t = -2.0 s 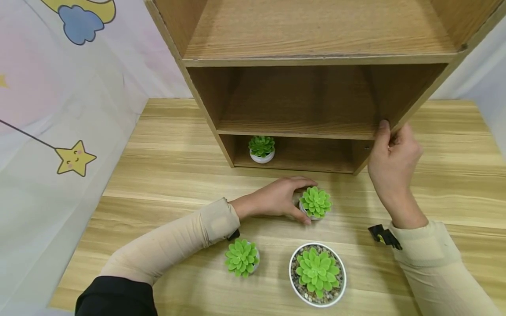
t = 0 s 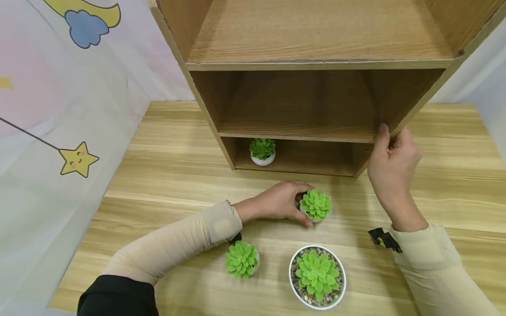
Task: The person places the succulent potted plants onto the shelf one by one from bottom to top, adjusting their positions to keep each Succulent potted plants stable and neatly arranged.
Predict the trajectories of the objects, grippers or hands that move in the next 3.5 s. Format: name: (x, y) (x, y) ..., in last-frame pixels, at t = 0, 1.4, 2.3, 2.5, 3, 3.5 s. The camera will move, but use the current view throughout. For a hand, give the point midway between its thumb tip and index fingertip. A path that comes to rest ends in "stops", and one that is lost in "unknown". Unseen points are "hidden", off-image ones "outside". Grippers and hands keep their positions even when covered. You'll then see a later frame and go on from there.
small green succulent in white pot: (315, 206) (316, 206) (316, 199) (316, 197) (316, 193) (316, 191)
left hand: (309, 207) (309, 206) (309, 200) (309, 197) (310, 194) (310, 191)

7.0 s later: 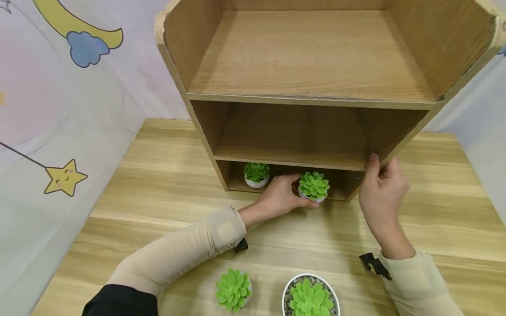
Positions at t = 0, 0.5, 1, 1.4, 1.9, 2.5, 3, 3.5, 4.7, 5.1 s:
small green succulent in white pot: (313, 187) (315, 186) (315, 182) (315, 180) (314, 180) (314, 178) (317, 179) (315, 178) stops
left hand: (305, 188) (306, 188) (307, 184) (305, 182) (306, 180) (307, 178) (312, 177) (309, 177) (307, 173) (309, 172)

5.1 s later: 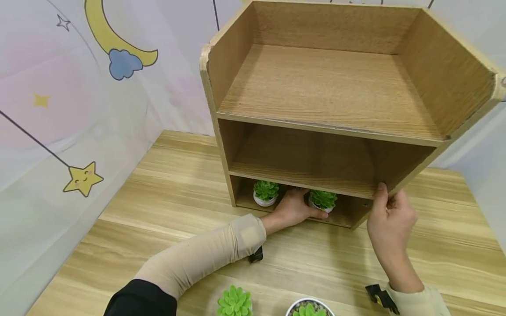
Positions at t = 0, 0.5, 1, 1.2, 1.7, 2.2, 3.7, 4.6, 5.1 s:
left hand: (317, 197) (319, 198) (319, 198) (318, 198) (319, 199) (317, 197) (309, 201) (308, 204) (304, 207)

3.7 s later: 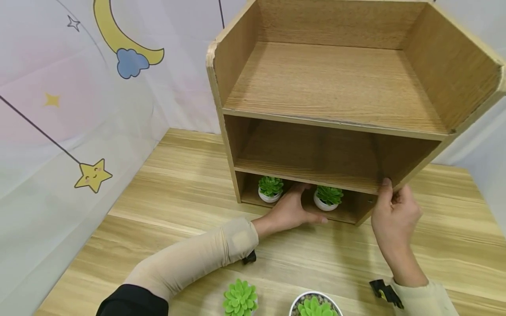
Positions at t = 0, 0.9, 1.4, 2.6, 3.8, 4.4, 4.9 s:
left hand: (314, 198) (312, 200) (309, 203) (306, 219) (291, 228) (283, 222) (274, 224)

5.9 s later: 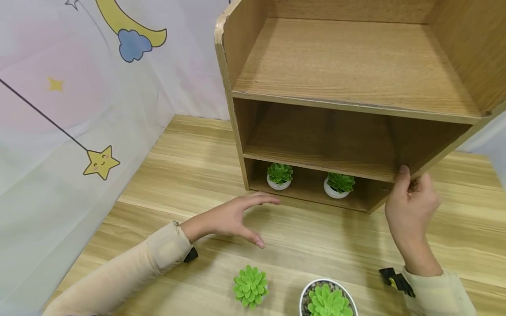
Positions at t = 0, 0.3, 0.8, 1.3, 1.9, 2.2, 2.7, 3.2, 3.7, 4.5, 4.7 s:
left hand: (268, 221) (262, 226) (254, 236) (249, 245) (247, 254) (244, 257) (247, 262) (252, 267) (251, 275) (249, 283) (250, 283)

